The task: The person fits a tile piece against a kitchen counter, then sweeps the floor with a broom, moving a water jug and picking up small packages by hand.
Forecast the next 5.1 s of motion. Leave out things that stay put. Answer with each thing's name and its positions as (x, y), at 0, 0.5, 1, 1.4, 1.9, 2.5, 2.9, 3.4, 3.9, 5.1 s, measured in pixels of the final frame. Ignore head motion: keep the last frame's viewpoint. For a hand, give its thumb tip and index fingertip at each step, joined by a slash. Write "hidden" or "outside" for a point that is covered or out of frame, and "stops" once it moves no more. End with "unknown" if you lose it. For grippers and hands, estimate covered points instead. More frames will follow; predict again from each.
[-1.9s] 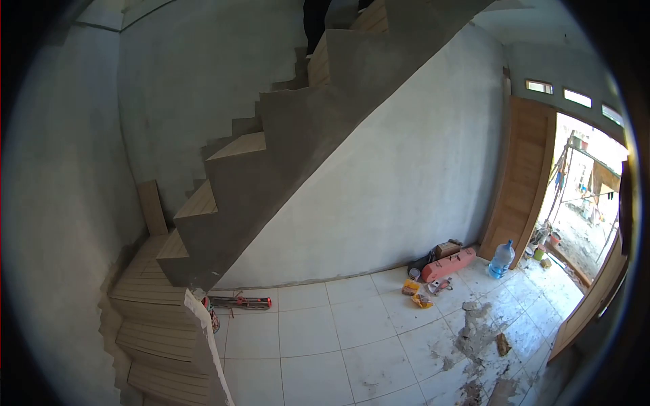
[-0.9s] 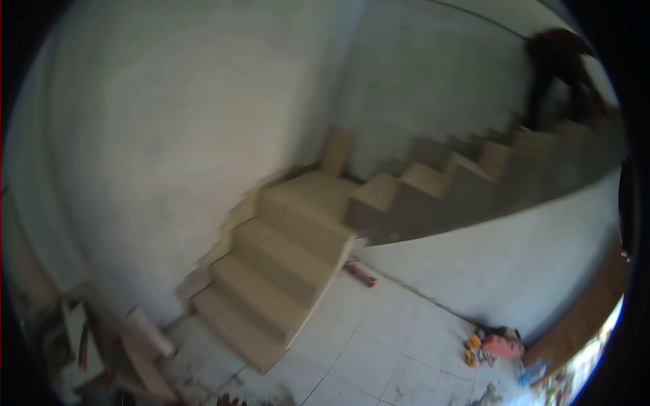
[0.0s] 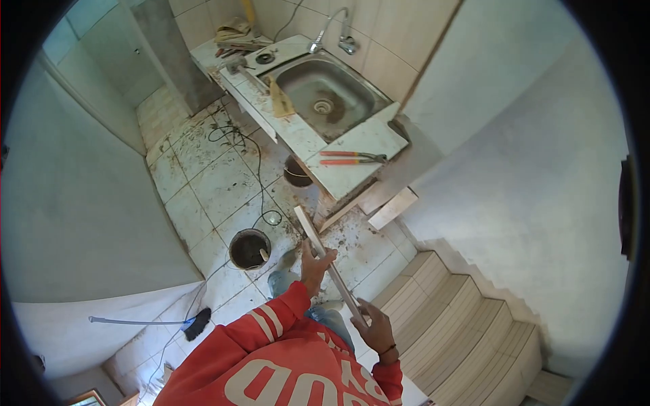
long white tile strip: (331, 268) (305, 189) (285, 203) (297, 213) (294, 207) (296, 195) (303, 182) (307, 181) (308, 177) (301, 168)
left hand: (334, 251)/(319, 240) (309, 214)/(312, 170) (281, 182)/(277, 157) (257, 164)/(264, 167) (268, 150)/(274, 153) (278, 142)/(269, 145) (275, 134)/(272, 137) (276, 133)/(274, 139) (276, 136)/(276, 136) (276, 133)/(278, 135)
right hand: (353, 320)/(360, 301) (317, 203)/(333, 187) (339, 243)/(349, 247) (344, 273)/(353, 267) (318, 270)/(323, 267) (323, 258)/(328, 260) (341, 240)/(345, 240) (347, 236)/(353, 236) (349, 233)/(354, 232) (339, 207)/(339, 198)

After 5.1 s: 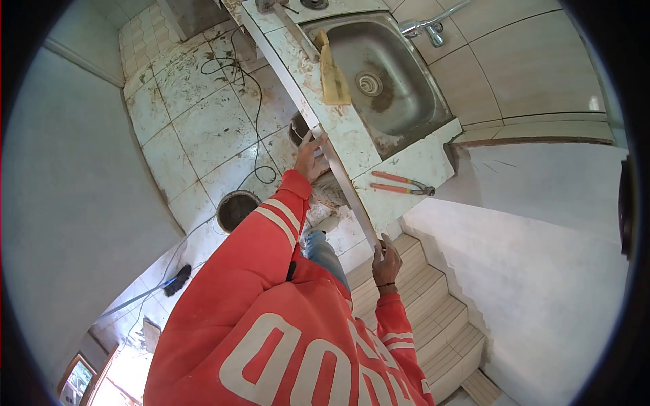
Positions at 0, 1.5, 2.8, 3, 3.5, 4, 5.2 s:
long white tile strip: (348, 190) (345, 192) (359, 259) (353, 262) (306, 255) (250, 265) (167, 276)
left hand: (324, 134)/(322, 128) (321, 133)/(317, 126) (311, 244)/(299, 240) (296, 252)/(285, 249) (224, 285)/(221, 276) (176, 272)/(177, 261) (161, 221)/(175, 212)
right hand: (380, 246)/(383, 237) (376, 247)/(376, 233) (406, 275)/(393, 265) (399, 273)/(384, 262) (323, 268)/(321, 261) (258, 294)/(261, 281) (180, 339)/(185, 318)

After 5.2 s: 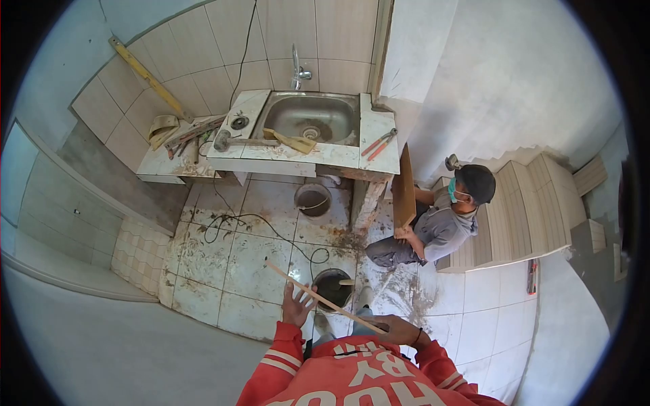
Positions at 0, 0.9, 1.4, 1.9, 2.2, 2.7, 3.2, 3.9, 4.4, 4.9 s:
long white tile strip: (327, 300) (413, 220) (386, 230) (352, 230) (352, 228) (356, 233) (356, 236) (364, 240) (359, 233) (361, 215)
left hand: (291, 286)/(293, 284) (379, 211)/(371, 197) (306, 238)/(311, 235) (294, 205)/(297, 195) (302, 199)/(302, 188) (293, 215)/(294, 211) (291, 217)/(292, 211) (309, 197)/(311, 200) (310, 193)/(306, 199) (315, 182)/(310, 189)
right hand: (376, 337)/(365, 319) (414, 229)/(410, 220) (420, 227)/(413, 219) (398, 246)/(384, 240) (398, 254)/(381, 246) (400, 244)/(385, 234) (395, 240)/(382, 242) (397, 247)/(387, 251) (389, 238)/(376, 245) (394, 221)/(381, 229)

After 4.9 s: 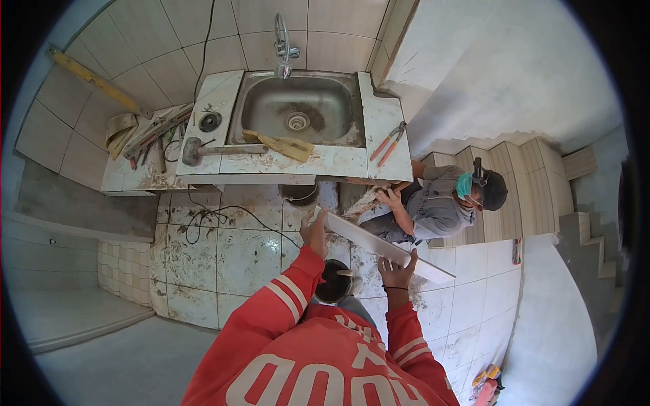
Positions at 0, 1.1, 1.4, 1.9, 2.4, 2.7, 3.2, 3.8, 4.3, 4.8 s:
long white tile strip: (380, 246) (377, 245) (378, 248) (378, 253) (374, 258) (374, 261) (374, 263) (371, 262) (358, 252) (373, 229)
left hand: (324, 210)/(315, 212) (322, 209)/(318, 206) (319, 211)/(316, 210) (321, 218)/(312, 216) (323, 223)/(312, 220) (319, 225)/(312, 221) (322, 227)/(315, 224) (321, 231)/(312, 223) (325, 224)/(333, 221) (372, 221)/(366, 221)
right hand: (416, 251)/(397, 252) (414, 253)/(396, 251) (415, 256)/(395, 253) (412, 262)/(395, 257) (410, 268)/(391, 265) (408, 268)/(390, 267) (410, 272)/(390, 270) (409, 272)/(388, 269) (400, 273)/(372, 265) (364, 251)/(359, 244)

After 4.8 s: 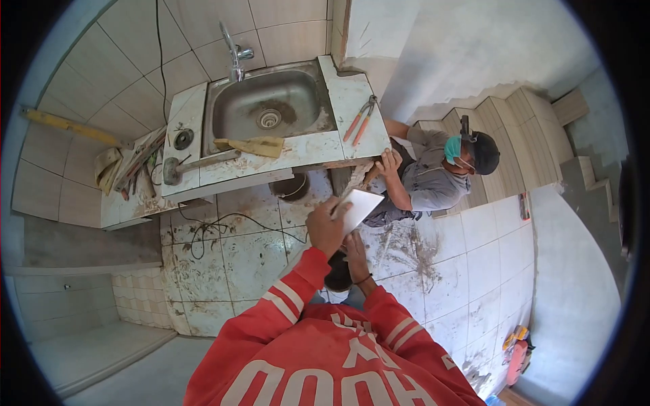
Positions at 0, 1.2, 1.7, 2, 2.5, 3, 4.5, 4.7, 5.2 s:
long white tile strip: (353, 211) (317, 184) (322, 177) (322, 174) (323, 197) (316, 206) (335, 225) (340, 227) (349, 218)
left hand: (347, 203)/(342, 205) (266, 201)/(264, 197) (266, 190)/(261, 187) (262, 186)/(259, 182) (261, 217)/(260, 214) (313, 204)/(313, 203) (281, 219)/(293, 217) (291, 219)/(303, 217) (282, 199)/(284, 198)
right hand: (351, 235)/(346, 228) (325, 173)/(327, 182) (337, 166)/(336, 175) (337, 164)/(334, 173) (343, 190)/(343, 189) (323, 213)/(337, 212) (380, 238)/(369, 242) (400, 231)/(384, 220) (411, 229)/(395, 218)

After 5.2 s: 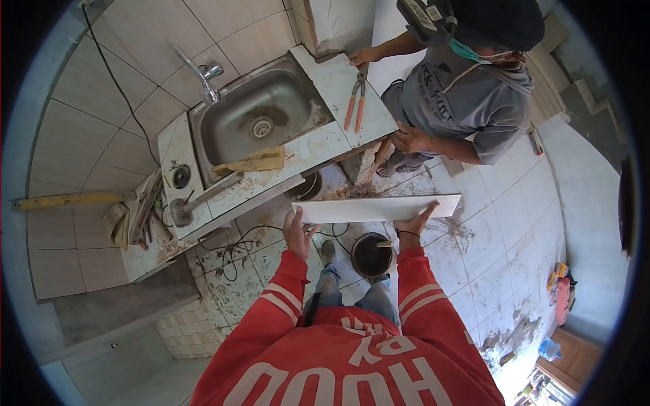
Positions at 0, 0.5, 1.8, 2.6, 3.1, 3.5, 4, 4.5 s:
long white tile strip: (374, 209) (382, 228) (381, 242) (295, 215) (244, 34) (234, 40) (240, 47) (235, 53)
left hand: (299, 210)/(301, 207) (307, 222)/(307, 223) (302, 228)/(302, 227) (234, 252)/(240, 250) (263, 257)/(255, 251) (257, 273)/(252, 270) (247, 257)/(244, 255) (240, 255)/(235, 251)
right hand: (439, 204)/(419, 195) (441, 226)/(420, 213) (436, 235)/(421, 232) (316, 207)/(316, 201) (252, 27)/(267, 25) (237, 24)/(242, 23) (240, 37)/(245, 36) (235, 40)/(241, 39)

